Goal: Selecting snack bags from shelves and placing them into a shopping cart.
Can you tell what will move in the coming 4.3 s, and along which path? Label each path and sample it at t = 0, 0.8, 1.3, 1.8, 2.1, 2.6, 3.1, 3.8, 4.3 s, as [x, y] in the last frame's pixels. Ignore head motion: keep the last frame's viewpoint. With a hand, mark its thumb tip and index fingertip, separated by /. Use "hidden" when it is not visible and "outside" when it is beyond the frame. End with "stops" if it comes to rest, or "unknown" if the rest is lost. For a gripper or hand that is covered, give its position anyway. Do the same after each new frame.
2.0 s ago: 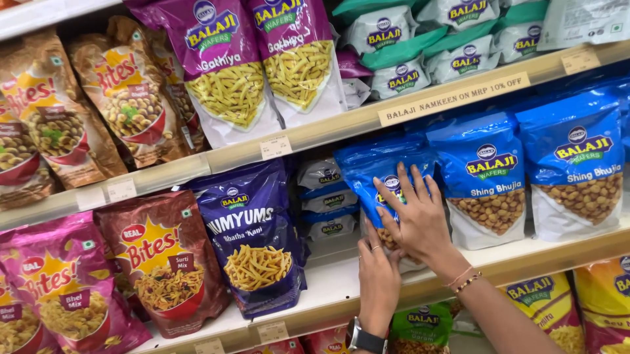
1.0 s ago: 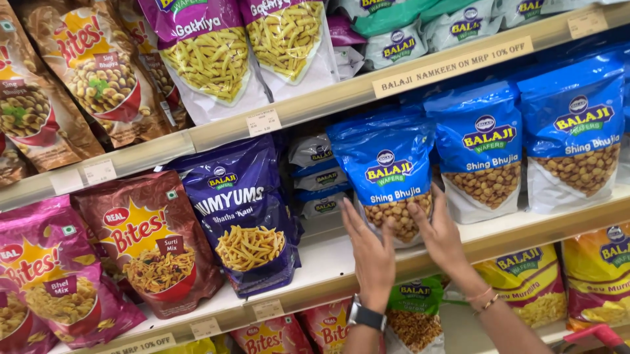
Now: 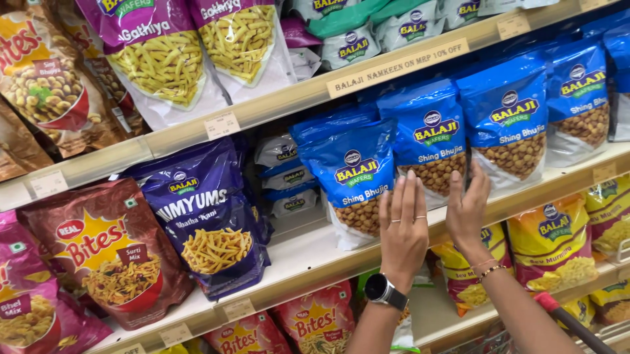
blue Balaji Shing Bhujia bag: hidden hidden hidden hidden outside outside outside [438, 306] [428, 314]
left hand: [419, 212]/[419, 183] [462, 211]/[417, 188] [364, 226]/[336, 199] [361, 230]/[336, 196] [372, 242]/[354, 213] [384, 322]/[380, 290] outside outside/[417, 342] outside
right hand: [455, 176]/[474, 162] [462, 180]/[471, 167] [378, 218]/[386, 189] [375, 213]/[385, 184] [379, 231]/[387, 200] [384, 311]/[385, 283] outside outside outside

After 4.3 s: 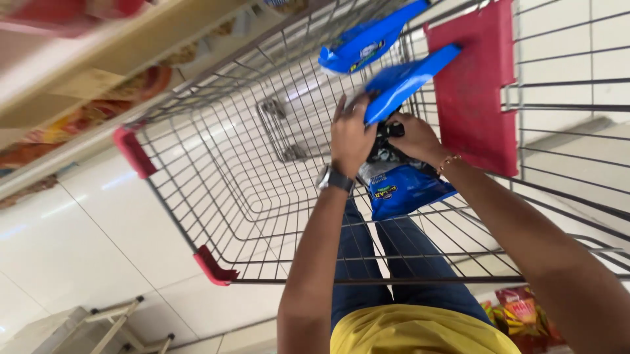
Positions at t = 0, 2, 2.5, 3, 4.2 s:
black patterned cloth: [389, 136] [370, 175] hidden hidden hidden
left hand: [373, 115]/[369, 92] [293, 294]/[278, 211] unknown
right hand: [393, 141]/[391, 124] [427, 138]/[408, 126] unknown

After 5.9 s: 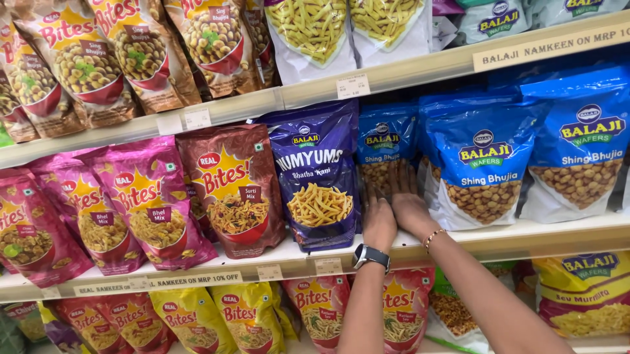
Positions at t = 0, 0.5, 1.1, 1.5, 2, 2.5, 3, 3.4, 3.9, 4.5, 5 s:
blue Balaji Shing Bhujia bag: hidden hidden outside outside outside outside outside outside outside [506, 322] [488, 352]
left hand: [385, 209]/[382, 200] [386, 213]/[383, 205] [385, 198]/[380, 170] [386, 209]/[389, 176] [389, 211]/[378, 187] [409, 255]/[404, 228] outside outside/[463, 353] outside/[459, 330] outside/[487, 353] outside
right hand: [383, 195]/[395, 162] [388, 200]/[396, 167] [394, 202]/[389, 169] [395, 209]/[395, 178] [395, 223]/[396, 196] [419, 269]/[418, 244] outside outside outside outside outside

